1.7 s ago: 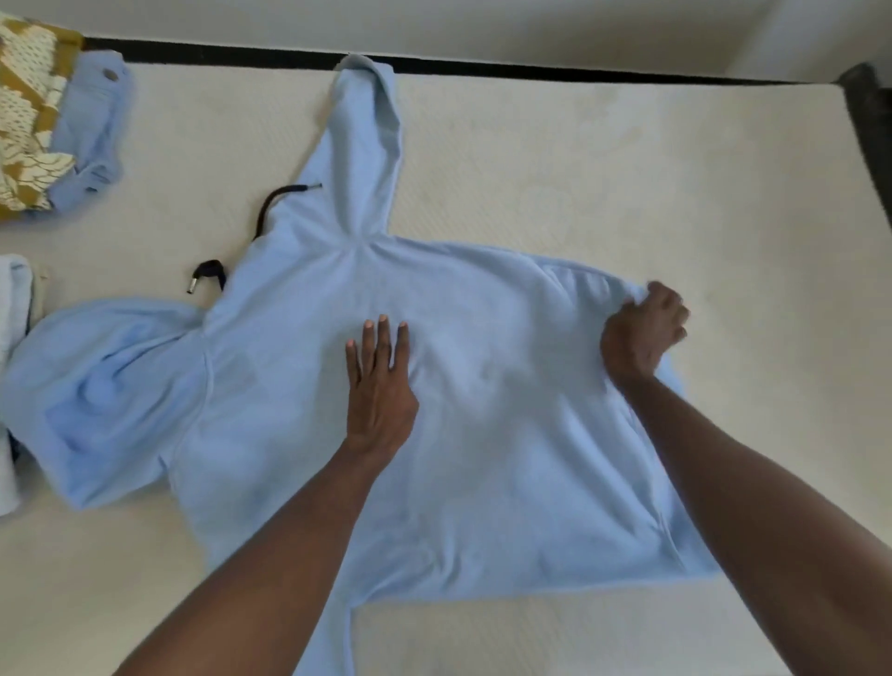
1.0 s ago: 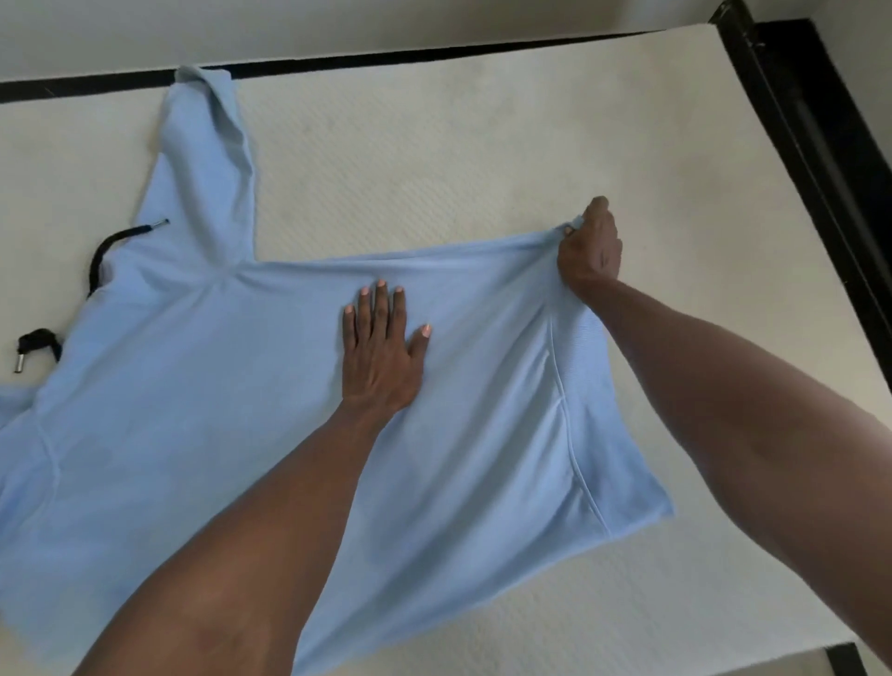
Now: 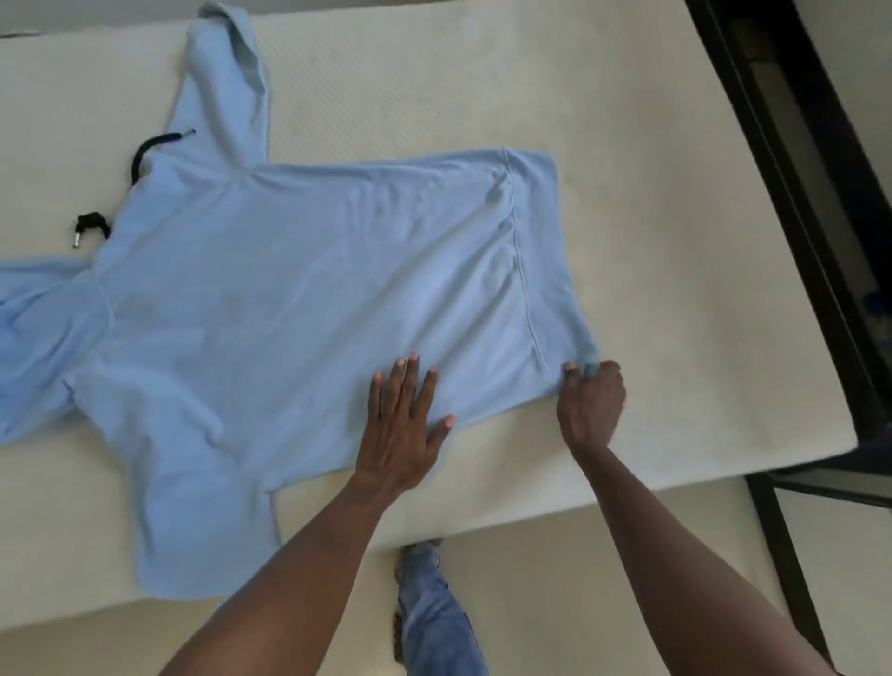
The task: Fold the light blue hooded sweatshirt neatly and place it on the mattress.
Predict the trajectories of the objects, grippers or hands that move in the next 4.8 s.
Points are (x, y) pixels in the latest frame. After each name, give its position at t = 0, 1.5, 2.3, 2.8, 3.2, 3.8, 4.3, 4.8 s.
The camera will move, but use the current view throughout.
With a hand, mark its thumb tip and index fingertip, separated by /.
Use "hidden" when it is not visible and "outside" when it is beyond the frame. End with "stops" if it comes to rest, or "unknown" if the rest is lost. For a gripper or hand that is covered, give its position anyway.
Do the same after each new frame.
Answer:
light blue hooded sweatshirt: (293, 314) (320, 313) (310, 271) (288, 272) (257, 289) (234, 296) (250, 283) (243, 272)
left hand: (446, 416)/(427, 370) (224, 422)/(254, 395) (266, 316)/(291, 314) (120, 378)/(139, 396) (226, 446)/(232, 458) (128, 389)/(113, 368) (104, 279)/(120, 305) (89, 357)/(93, 374)
right hand: (578, 364)/(595, 377) (613, 361)/(595, 355) (480, 311)/(480, 294) (275, 410)/(294, 428) (209, 473)/(221, 458) (194, 394)/(177, 409) (240, 198)/(238, 209) (268, 296)/(284, 287)

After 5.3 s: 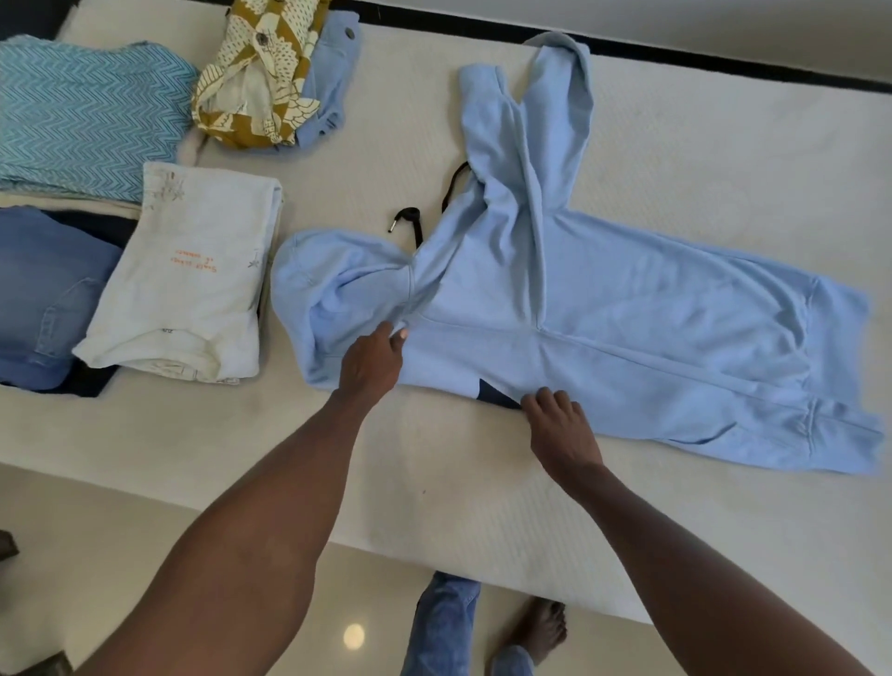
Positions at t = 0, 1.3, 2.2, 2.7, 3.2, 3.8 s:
light blue hooded sweatshirt: (551, 321) (534, 319) (548, 302) (551, 309) (540, 309) (561, 336)
left hand: (399, 330)/(388, 343) (497, 181)/(481, 158) (517, 101)/(528, 65) (510, 148)/(512, 142) (483, 207)/(495, 214) (434, 371)/(446, 350)
right hand: (548, 436)/(531, 415) (556, 178)/(548, 180) (566, 87)/(567, 56) (560, 92)/(565, 82) (535, 295)/(530, 236) (490, 515)/(485, 490)

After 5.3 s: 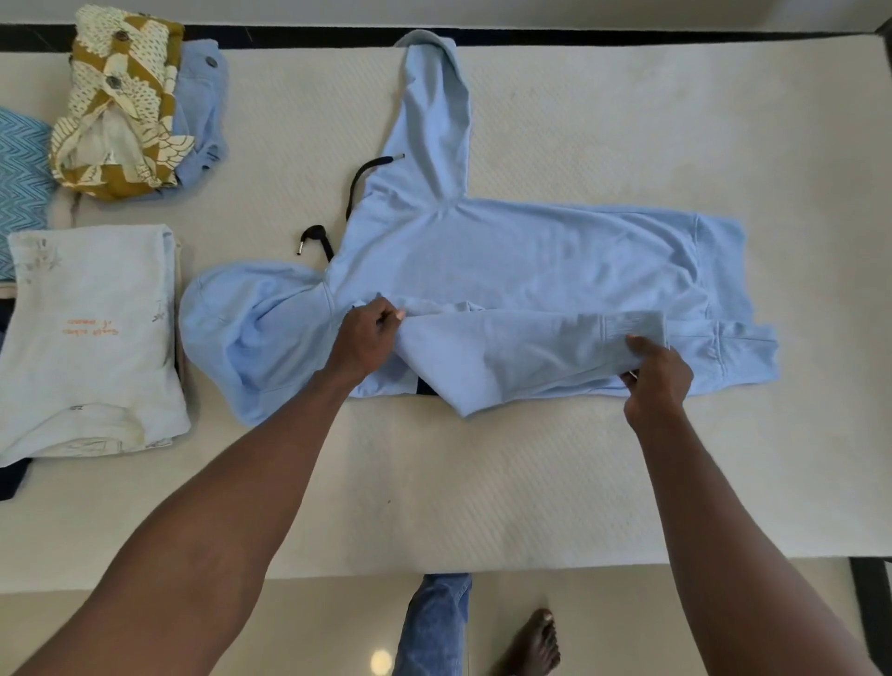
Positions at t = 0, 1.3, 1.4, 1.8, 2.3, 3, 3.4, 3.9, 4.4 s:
light blue hooded sweatshirt: (474, 293) (471, 298) (473, 299) (472, 294) (484, 311) (516, 316) (494, 308) (486, 306) (510, 336)
left hand: (397, 313)/(388, 329) (432, 373)/(407, 335) (422, 374)/(406, 338) (389, 383)/(370, 393) (424, 396)/(427, 398) (475, 317)/(483, 302) (469, 218)/(482, 198) (456, 204)/(462, 205) (459, 315)/(469, 317)
right hand: (622, 340)/(637, 337) (547, 368)/(576, 336) (547, 367)/(578, 337) (585, 374)/(640, 380) (630, 394)/(632, 400) (720, 327)/(717, 334) (707, 242)/(693, 229) (712, 223)/(710, 222) (747, 324)/(734, 307)

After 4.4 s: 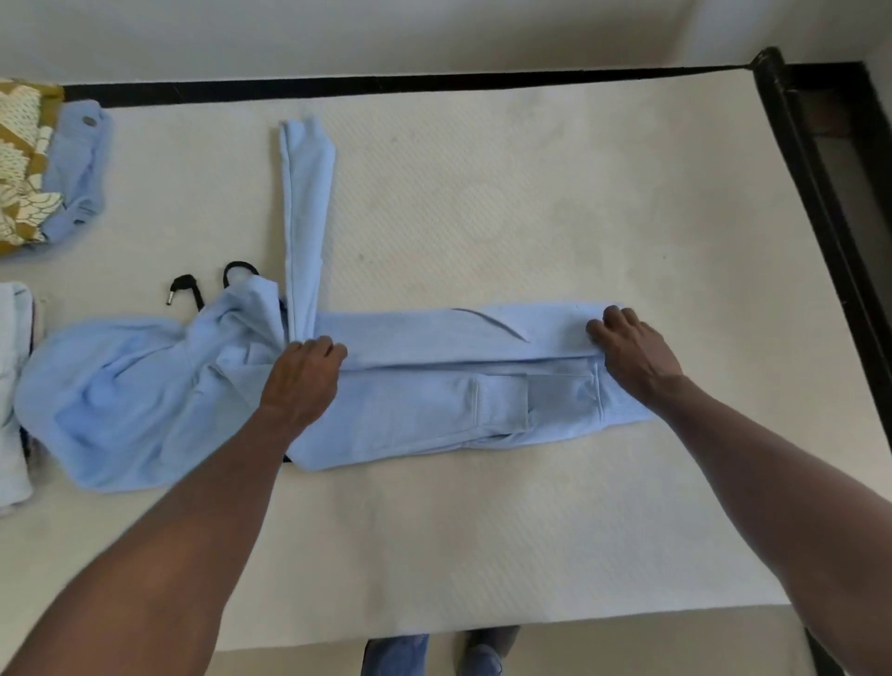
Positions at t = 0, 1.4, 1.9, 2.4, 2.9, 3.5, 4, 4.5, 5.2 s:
light blue hooded sweatshirt: (369, 383) (327, 390) (307, 386) (290, 430) (294, 431) (309, 381) (321, 376) (323, 386) (305, 438)
left hand: (317, 364)/(328, 366) (258, 362)/(259, 360) (206, 337)/(222, 340) (167, 528)/(185, 558) (173, 396)/(169, 415) (201, 313)/(207, 316) (206, 323)/(197, 323) (243, 485)/(224, 501) (220, 612)/(225, 611)
right hand: (621, 358)/(605, 340) (273, 238)/(300, 234) (256, 228)/(246, 221) (255, 641)/(244, 663) (327, 429)/(354, 427) (336, 336)/(338, 331) (358, 344)/(374, 356) (313, 505)/(329, 513) (287, 619)/(310, 599)

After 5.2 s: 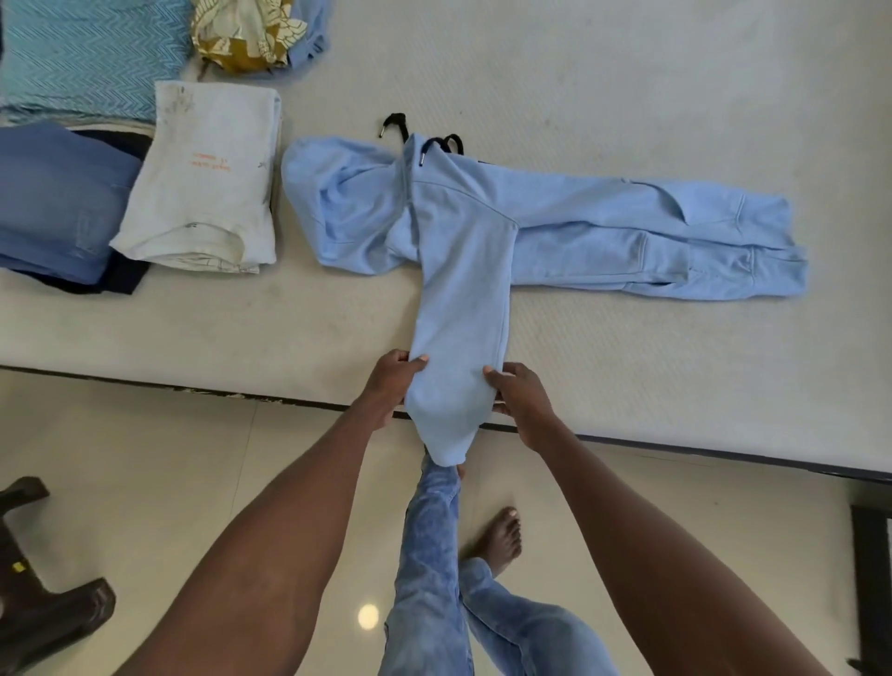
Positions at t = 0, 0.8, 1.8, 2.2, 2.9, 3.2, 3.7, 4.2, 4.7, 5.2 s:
light blue hooded sweatshirt: (523, 230) (577, 200) (527, 164) (537, 176) (547, 181) (537, 208) (538, 207) (534, 215) (562, 229) (526, 220)
left hand: (428, 358)/(425, 364) (427, 111)/(468, 159) (466, 148)/(455, 148) (468, 93)/(481, 107) (491, 166)/(475, 140) (516, 207)/(507, 169) (481, 168)/(463, 173) (459, 202)/(457, 189) (553, 221)/(534, 199) (744, 251)/(692, 226)
right hand: (484, 368)/(490, 369) (503, 205)/(500, 162) outside (505, 106)/(524, 86) (607, 256)/(602, 256) (670, 221)/(677, 212) (705, 212)/(701, 211) (706, 203)/(719, 183) (659, 223)/(702, 213) (759, 198)/(763, 186)

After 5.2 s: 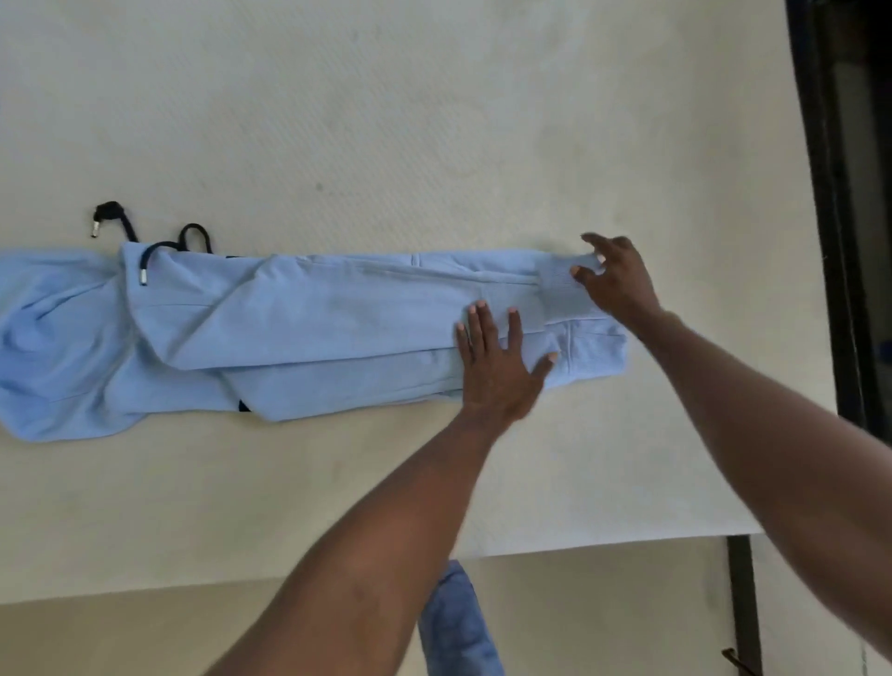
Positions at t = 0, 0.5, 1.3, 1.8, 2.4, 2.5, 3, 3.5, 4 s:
light blue hooded sweatshirt: (307, 334) (331, 334) (143, 336) (169, 346) (185, 340) (201, 334) (258, 339) (297, 381) (299, 387)
left hand: (553, 350)/(506, 310) (583, 355)/(547, 311) (78, 362)/(126, 322) (138, 374)/(136, 370) (318, 367)/(261, 342) (333, 370)/(277, 347) (281, 428)/(273, 398) (278, 472)/(286, 485) (171, 295)/(163, 305)
right hand: (573, 271)/(581, 250) (573, 286)/(585, 275) outside/(59, 247) (197, 344)/(185, 296) (291, 334)/(293, 275) (302, 317)/(321, 257) (383, 423)/(392, 420) (364, 418)/(382, 414) (262, 302)/(299, 281)

